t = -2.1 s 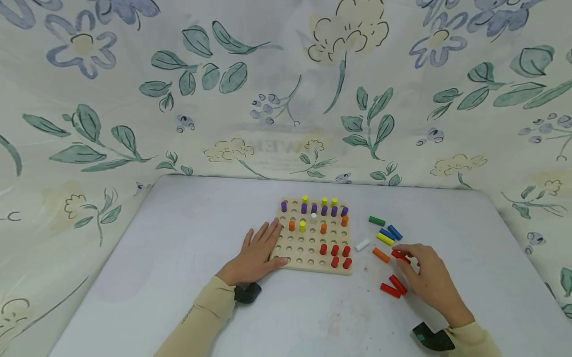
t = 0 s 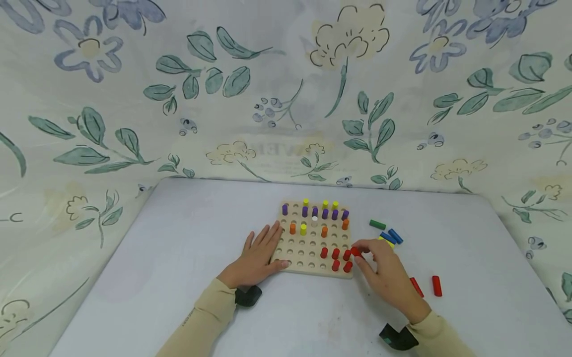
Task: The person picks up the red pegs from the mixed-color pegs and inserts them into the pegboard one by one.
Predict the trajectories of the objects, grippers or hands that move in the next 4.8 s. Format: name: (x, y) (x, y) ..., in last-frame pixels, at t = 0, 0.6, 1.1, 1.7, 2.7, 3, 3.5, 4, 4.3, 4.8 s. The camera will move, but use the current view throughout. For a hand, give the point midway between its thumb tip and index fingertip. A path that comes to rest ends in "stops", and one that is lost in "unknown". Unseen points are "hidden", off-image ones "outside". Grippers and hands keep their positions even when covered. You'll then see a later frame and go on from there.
red peg: (357, 252) (346, 254) (337, 254) (328, 256) (326, 259) stops
right hand: (338, 251) (328, 253) (320, 254) (311, 257) (310, 260) (310, 261) (309, 262) (308, 261) (311, 259) (325, 254)

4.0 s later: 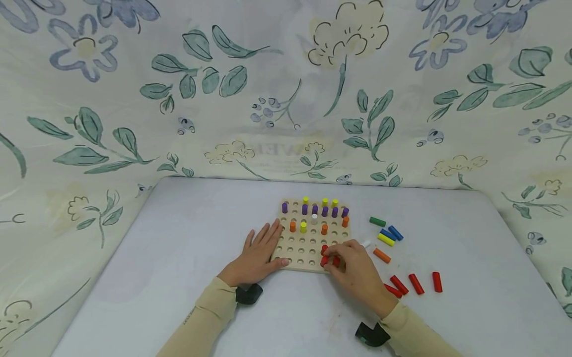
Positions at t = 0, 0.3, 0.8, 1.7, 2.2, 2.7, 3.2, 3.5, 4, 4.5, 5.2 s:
right hand: (309, 261) (312, 259) (326, 253) (364, 251) (386, 253) (405, 261) (414, 266) (418, 269) (418, 275) stops

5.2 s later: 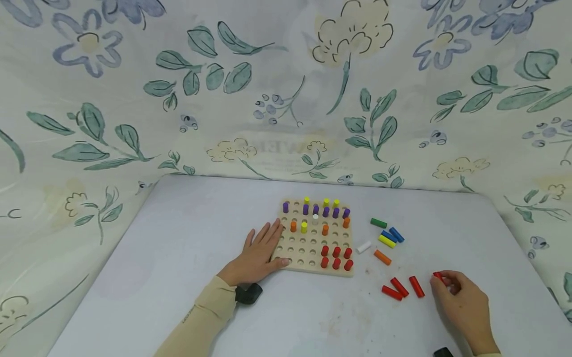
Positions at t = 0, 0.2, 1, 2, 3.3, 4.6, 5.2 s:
red peg: (438, 276) (439, 273) (436, 267) (405, 251) (359, 241) (326, 239) (317, 243)
right hand: (422, 275) (423, 272) (418, 266) (386, 250) (341, 242) (309, 240) (300, 243)

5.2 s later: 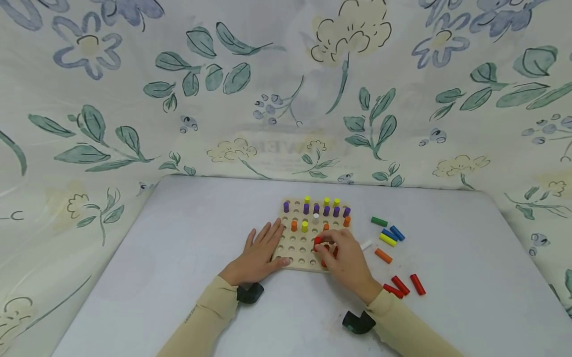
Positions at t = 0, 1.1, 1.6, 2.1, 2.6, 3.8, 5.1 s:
right hand: (301, 243) (299, 247) (299, 246) (307, 243) (329, 243) (377, 252) (396, 267)

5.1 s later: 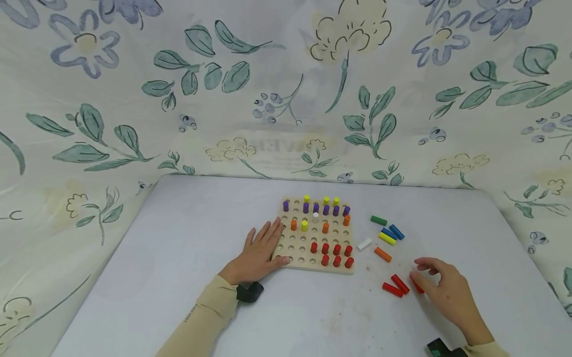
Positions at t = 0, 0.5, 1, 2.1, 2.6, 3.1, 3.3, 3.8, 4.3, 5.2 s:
red peg: (417, 285) (415, 278) (415, 280) (415, 270) (407, 263) (398, 259) (394, 256) (380, 251) (367, 248) (346, 247)
right hand: (395, 266) (393, 272) (394, 276) (394, 268) (386, 262) (378, 258) (375, 257) (362, 251) (349, 247) (328, 246)

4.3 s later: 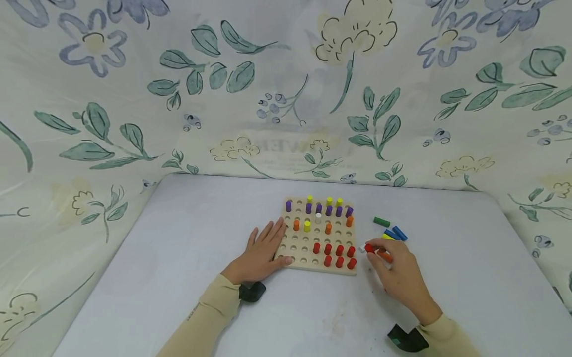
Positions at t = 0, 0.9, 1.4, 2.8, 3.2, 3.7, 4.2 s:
red peg: (370, 249) (349, 247) (338, 247) (313, 241) (307, 240) stops
right hand: (351, 248) (330, 246) (320, 246) (296, 241) (291, 240) stops

